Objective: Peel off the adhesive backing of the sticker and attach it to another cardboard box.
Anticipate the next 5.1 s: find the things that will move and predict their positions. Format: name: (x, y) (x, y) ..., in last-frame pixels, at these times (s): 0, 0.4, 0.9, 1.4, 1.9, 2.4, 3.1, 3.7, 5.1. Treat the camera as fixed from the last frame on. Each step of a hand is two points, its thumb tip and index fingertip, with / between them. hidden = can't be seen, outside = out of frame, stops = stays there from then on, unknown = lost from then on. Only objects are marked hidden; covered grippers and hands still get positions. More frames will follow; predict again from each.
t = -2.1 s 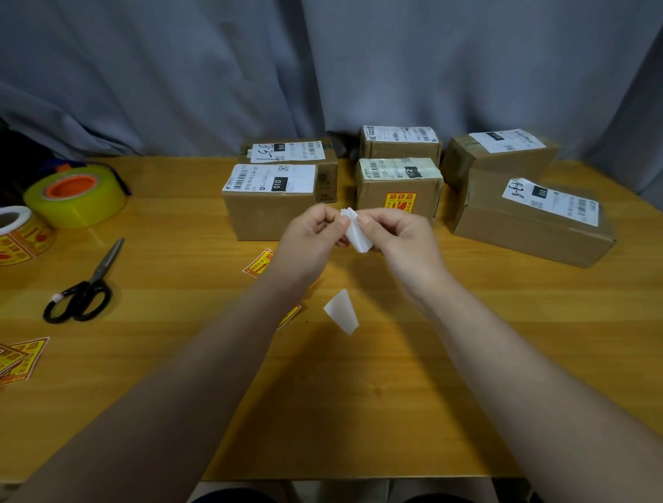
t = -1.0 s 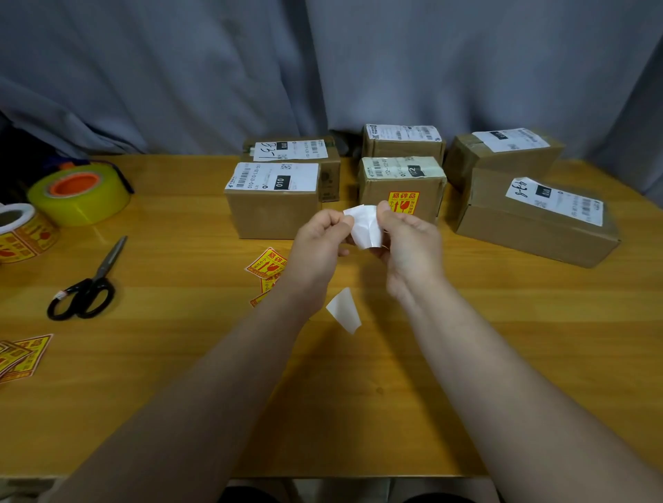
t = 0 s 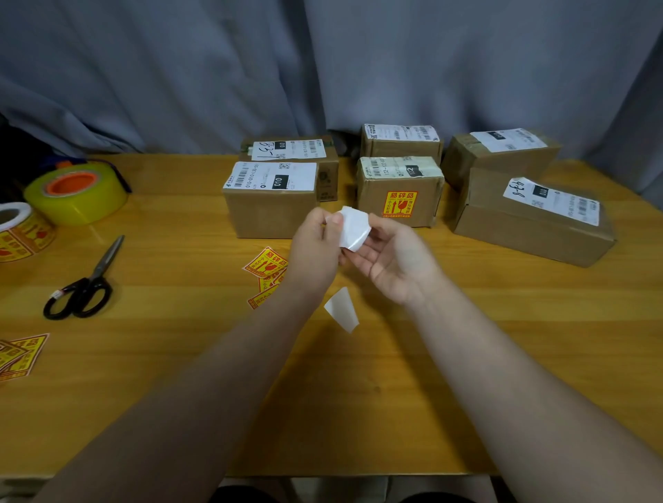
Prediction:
yellow and red fragile sticker: (355, 228) (357, 228) (361, 228) (364, 230) (420, 213) (386, 229) (473, 220) (561, 226) (481, 217)
curled white backing paper: (347, 225) (345, 225) (337, 225) (332, 226) (258, 224) (298, 255) (362, 306) stops
long cardboard box with handwritten label: (534, 218) (534, 218) (534, 218) (534, 218) (534, 218) (534, 218) (534, 218) (506, 219) (440, 250)
left hand: (336, 212)/(343, 229) (337, 206)/(334, 226) (339, 204)/(336, 217) (330, 206)/(328, 221) (254, 212)/(255, 222) (342, 270)/(340, 271) (400, 245)/(390, 223) (501, 238)/(454, 197) (384, 284)/(401, 276)
right hand: (366, 217)/(348, 220) (352, 229)/(357, 238) (362, 225)/(365, 236) (369, 229)/(373, 234) (418, 208)/(419, 208) (387, 225)/(394, 234) (476, 215)/(493, 203) (569, 221)/(600, 217) (475, 209)/(500, 212)

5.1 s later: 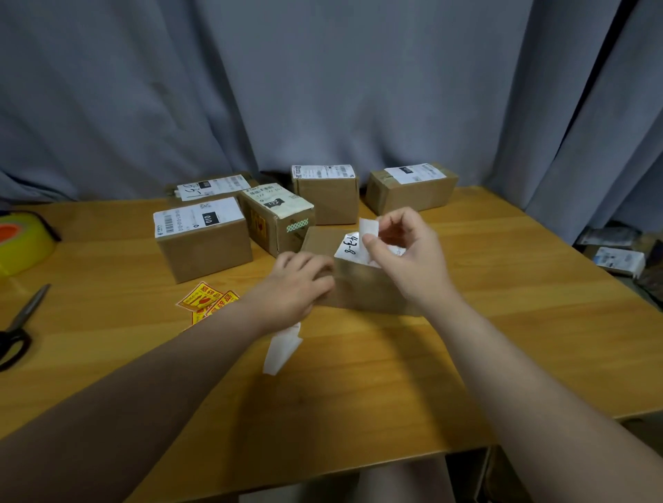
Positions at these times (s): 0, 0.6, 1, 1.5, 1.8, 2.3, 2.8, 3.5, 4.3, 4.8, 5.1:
yellow and red fragile sticker: (368, 238) (357, 262) (354, 257) (314, 237) (342, 257) (404, 250) (394, 234) (376, 247) (374, 250) (377, 245) (374, 243)
long cardboard box with handwritten label: (357, 270) (351, 273) (353, 273) (350, 271) (357, 277) (367, 272) (379, 252) (380, 249) (381, 250) (382, 245) (380, 243)
left hand: (309, 304)/(322, 296) (339, 233)/(336, 243) (352, 240)/(341, 258) (310, 232)/(313, 242) (339, 247)/(342, 254) (344, 324)/(349, 257) (348, 276)/(353, 219) (351, 279)/(355, 221) (347, 276)/(361, 228) (349, 270)/(362, 222) (350, 267)/(362, 221)
right hand: (364, 232)/(380, 232) (359, 272)/(387, 237) (358, 262)/(386, 235) (349, 269)/(361, 248) (355, 255)/(343, 251) (403, 271)/(405, 248) (403, 225)/(400, 220) (382, 237)/(378, 231) (386, 238)/(376, 228) (394, 254)/(386, 229) (389, 233)/(390, 210)

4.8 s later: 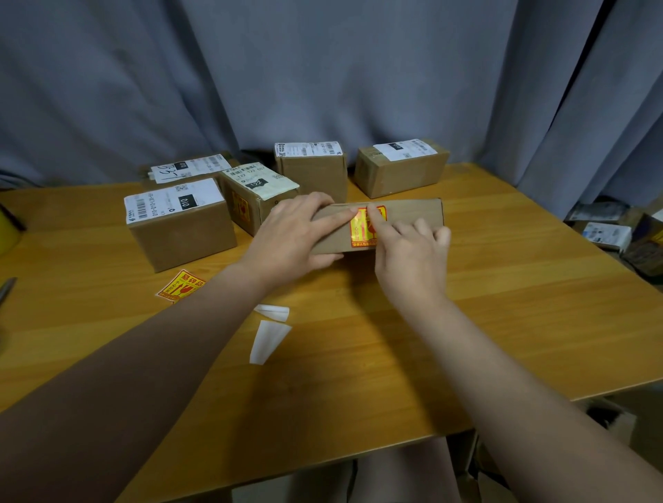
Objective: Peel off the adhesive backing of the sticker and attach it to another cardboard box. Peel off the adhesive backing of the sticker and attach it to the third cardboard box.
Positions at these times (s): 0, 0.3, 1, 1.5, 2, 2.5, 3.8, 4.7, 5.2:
yellow and red fragile sticker: (367, 226) (364, 223) (368, 222) (365, 225) (367, 225) (370, 229) (405, 236) (411, 233) hidden
long cardboard box with handwritten label: (372, 226) (370, 223) (372, 222) (369, 227) (370, 224) (372, 232) (426, 219) (436, 226) (436, 226)
cardboard box with greenish label: (258, 194) (258, 194) (258, 194) (258, 194) (258, 194) (258, 194) (280, 201) (335, 220) (390, 231)
left hand: (338, 253)/(350, 202) (339, 250)/(351, 201) (338, 249)/(347, 202) (341, 254)/(339, 201) (332, 253)/(346, 199) (338, 260)/(336, 200) (291, 218)/(293, 187) (277, 207)/(280, 190) (220, 228)/(222, 207)
right hand: (385, 235)/(376, 209) (379, 212)/(380, 188) (370, 245)/(381, 189) (340, 234)/(379, 202) (379, 205)/(381, 191) (348, 242)/(383, 206) (424, 236)/(413, 201) (333, 227)/(330, 192) (296, 245)/(293, 205)

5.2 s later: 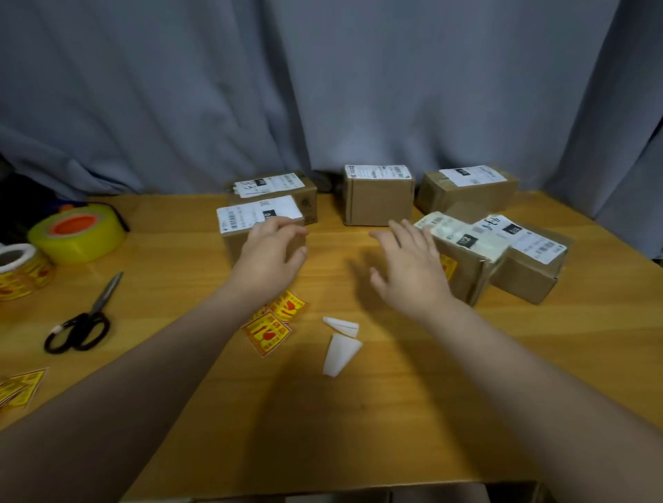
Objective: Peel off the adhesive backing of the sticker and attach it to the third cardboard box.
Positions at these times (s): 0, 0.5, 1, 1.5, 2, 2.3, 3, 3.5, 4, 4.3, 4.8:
cardboard box with white 010 label: (259, 226) (281, 228) (287, 228) stops
yellow and red fragile sticker: (287, 305) (282, 303) (312, 274) (338, 271) (339, 270) (342, 272) (343, 273) (343, 273) (328, 263) stops
left hand: (305, 242)/(307, 223) (278, 253)/(255, 210) (306, 253)/(301, 253) (316, 267)/(318, 272) (314, 276)/(321, 281) (315, 277)/(322, 283) (317, 277)/(324, 283) (320, 279)/(326, 284) (327, 267)/(332, 269) stops
right hand: (371, 264)/(371, 226) (277, 306)/(282, 279) (315, 261)/(310, 261) (345, 251)/(339, 249) (345, 248)/(336, 241) (349, 250)/(340, 241) (348, 252)/(338, 244) (348, 253)/(337, 244) (336, 265)/(334, 263) (337, 265)/(332, 262) (337, 266)/(329, 266)

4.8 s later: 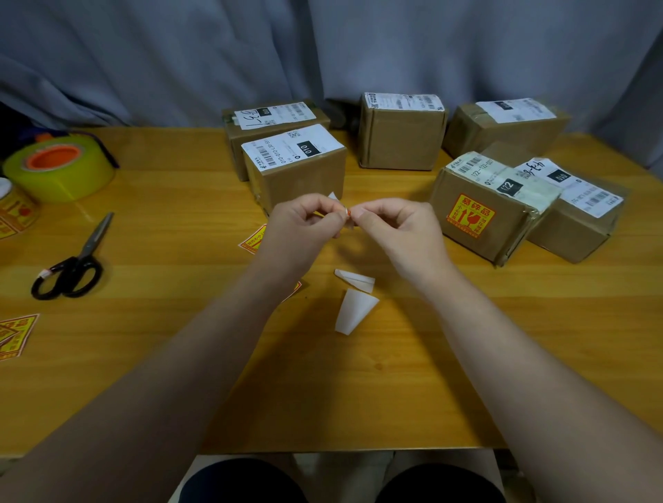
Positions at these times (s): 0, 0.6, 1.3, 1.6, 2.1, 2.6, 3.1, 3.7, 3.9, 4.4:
right hand: (354, 213)/(345, 212) (351, 218)/(344, 215) (352, 220)/(346, 217) (352, 218)/(348, 217) (358, 214)/(354, 218) (350, 213)/(346, 216) (354, 212)/(349, 216) (367, 205)/(349, 208) (353, 216)/(346, 213) (355, 214)/(350, 220)

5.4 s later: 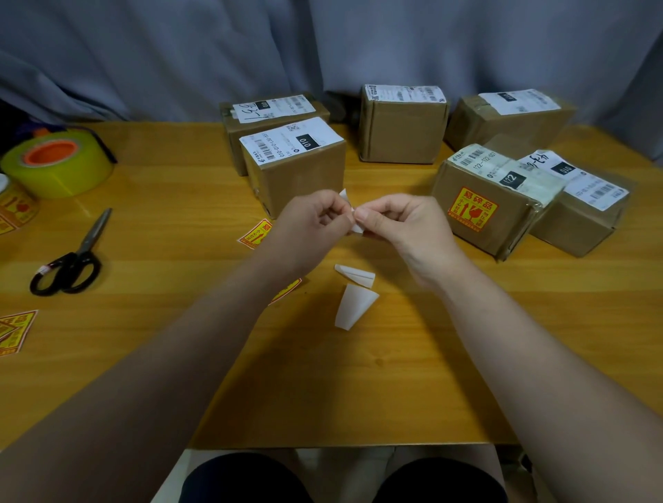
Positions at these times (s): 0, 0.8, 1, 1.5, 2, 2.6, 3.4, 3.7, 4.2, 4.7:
yellow and red fragile sticker: (350, 212) (344, 211) (345, 213) (347, 218) (350, 216) (352, 209) (353, 203) (354, 202) (351, 187) (345, 191)
left hand: (353, 216)/(355, 221) (343, 205)/(347, 213) (341, 208)/(345, 218) (346, 211)/(341, 226) (345, 209)/(348, 223) (346, 197)/(348, 205) (355, 189)/(356, 197) (344, 185)/(351, 195) (352, 191)/(353, 200) (347, 194)/(348, 197)
right hand: (355, 214)/(351, 213) (350, 201)/(348, 210) (352, 207)/(345, 213) (346, 211)/(343, 209) (352, 201)/(348, 206) (355, 195)/(348, 200) (354, 190)/(349, 198) (359, 186)/(353, 194) (364, 174)/(355, 182) (351, 195)/(346, 200)

